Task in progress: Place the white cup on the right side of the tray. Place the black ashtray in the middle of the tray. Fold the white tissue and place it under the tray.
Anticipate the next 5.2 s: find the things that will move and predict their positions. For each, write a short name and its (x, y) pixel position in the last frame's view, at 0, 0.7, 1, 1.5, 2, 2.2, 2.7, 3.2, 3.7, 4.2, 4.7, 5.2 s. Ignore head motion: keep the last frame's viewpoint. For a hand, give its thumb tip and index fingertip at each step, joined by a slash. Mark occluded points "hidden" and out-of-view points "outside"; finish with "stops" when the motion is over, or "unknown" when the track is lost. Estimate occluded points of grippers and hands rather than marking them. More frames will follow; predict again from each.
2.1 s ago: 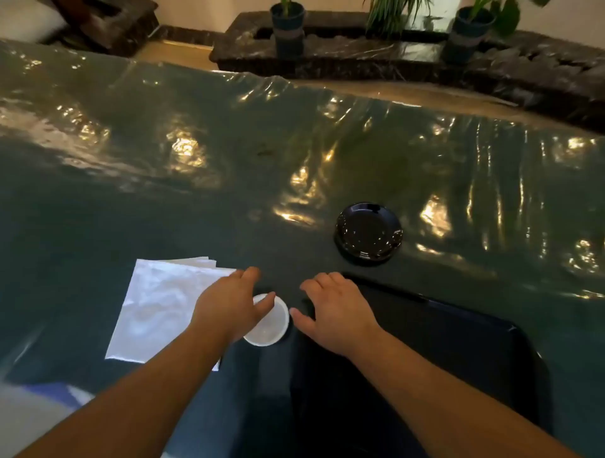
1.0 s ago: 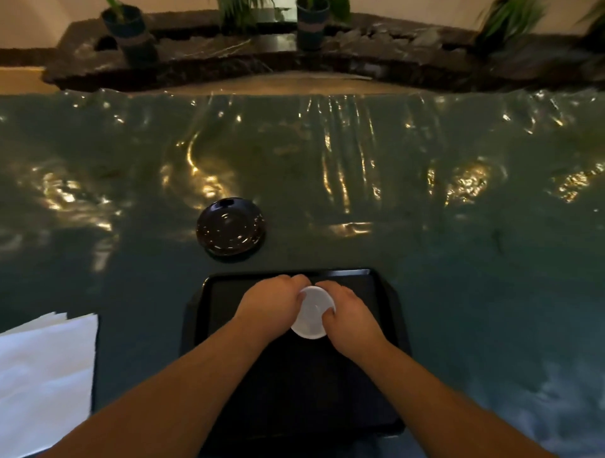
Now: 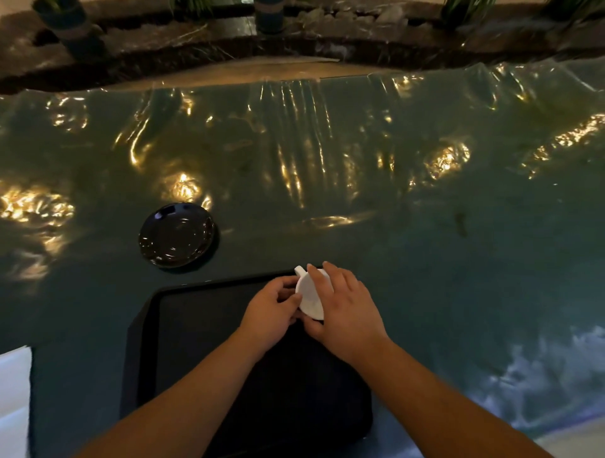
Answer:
white cup: (319, 295) (330, 287) stops
black ashtray: (177, 235) (177, 235) (177, 235) (176, 234) (223, 303) (239, 322) (240, 328) (246, 316) stops
white tissue: (12, 406) (12, 406) (12, 406) (12, 406) (12, 406) (12, 406) (12, 406) (12, 406) (12, 406) (12, 406) (19, 405) (40, 329)
left hand: (299, 294)/(301, 280) (257, 258)/(252, 264) (147, 249)/(116, 240) (152, 238)/(152, 228) (180, 314)/(182, 287) (199, 331)/(197, 304) (232, 374)/(197, 316) (234, 357)/(202, 308) (112, 354)/(83, 327) outside outside outside
right hand: (301, 313)/(313, 265) (288, 274)/(305, 245) (197, 256)/(214, 221) (180, 233)/(206, 208) (251, 302)/(250, 280) (270, 325)/(274, 297) (248, 379)/(262, 317) (256, 357)/(268, 307) (129, 367)/(142, 320) outside outside outside

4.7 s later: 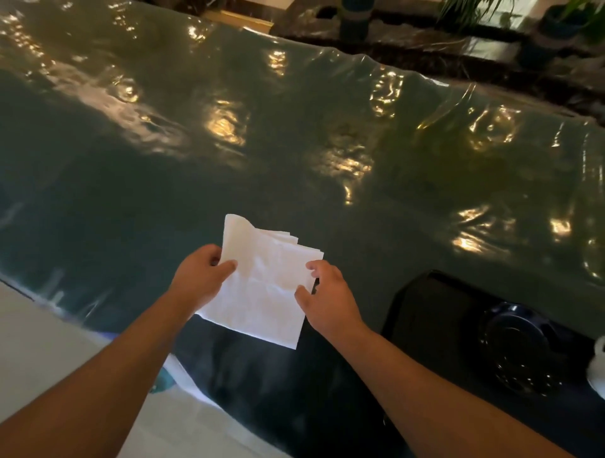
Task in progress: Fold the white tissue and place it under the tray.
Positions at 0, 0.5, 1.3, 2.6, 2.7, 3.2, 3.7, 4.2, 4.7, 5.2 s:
white tissue: (260, 282) (360, 248) outside outside outside outside (594, 303) outside outside outside
left hand: (232, 262)/(226, 266) (372, 240)/(361, 237) (585, 260)/(532, 246) outside outside outside (557, 279)/(522, 203) (534, 271)/(516, 213) (510, 271)/(564, 251) outside
right hand: (300, 287)/(307, 264) (416, 224)/(414, 214) outside outside outside outside outside outside outside outside

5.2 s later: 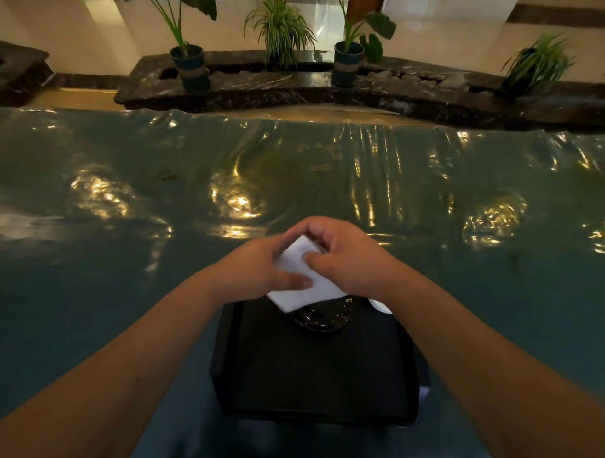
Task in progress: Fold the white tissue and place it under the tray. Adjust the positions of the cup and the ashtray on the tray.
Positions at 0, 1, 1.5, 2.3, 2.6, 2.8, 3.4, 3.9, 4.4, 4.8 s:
white cup: (384, 302) (384, 302) (384, 302) (384, 302) (384, 302) (384, 302) (382, 284) (377, 285) (387, 286) (388, 285)
white tissue: (302, 278) (318, 369) (317, 366) (318, 355) stops
left hand: (312, 285)/(313, 246) (300, 391)/(300, 356) (302, 387)/(299, 355) (303, 373)/(300, 341) (311, 356)/(299, 340) (350, 308)/(341, 287) (376, 286)/(367, 265) (365, 298)/(359, 288) (313, 302)/(298, 280) (306, 324)/(292, 294)
right hand: (310, 257)/(287, 240) (342, 402)/(335, 364) (345, 394)/(335, 364) (347, 379)/(336, 351) (354, 366)/(354, 343) (400, 320)/(407, 307) (407, 284)/(414, 271) (370, 294)/(381, 261) (377, 300)/(384, 259) (329, 333)/(323, 305)

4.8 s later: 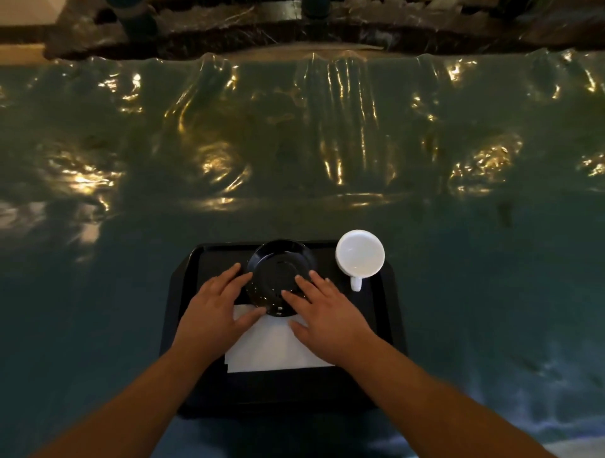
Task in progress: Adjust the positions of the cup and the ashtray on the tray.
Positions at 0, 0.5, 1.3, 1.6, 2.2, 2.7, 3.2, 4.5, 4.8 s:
black ashtray: (281, 278) (300, 276) (301, 277) (301, 277) (300, 276) (277, 277) stops
white tissue: (281, 339) (281, 339) (291, 340) (304, 337) (298, 338) (296, 336) (290, 334) stops
left hand: (264, 308)/(248, 274) (281, 303)/(270, 271) (265, 360)/(264, 339) (279, 356)/(279, 336) (281, 302)/(272, 283) (270, 335)/(263, 312) (249, 352)/(252, 336) (257, 347)/(254, 335) (256, 347)/(254, 321)
right hand: (290, 316)/(284, 284) (314, 314)/(309, 296) (321, 371)/(308, 345) (338, 367)/(323, 342) (317, 323)/(307, 299) (320, 334)/(309, 310) (305, 356)/(293, 333) (320, 347)/(313, 321) (321, 349)/(315, 317)

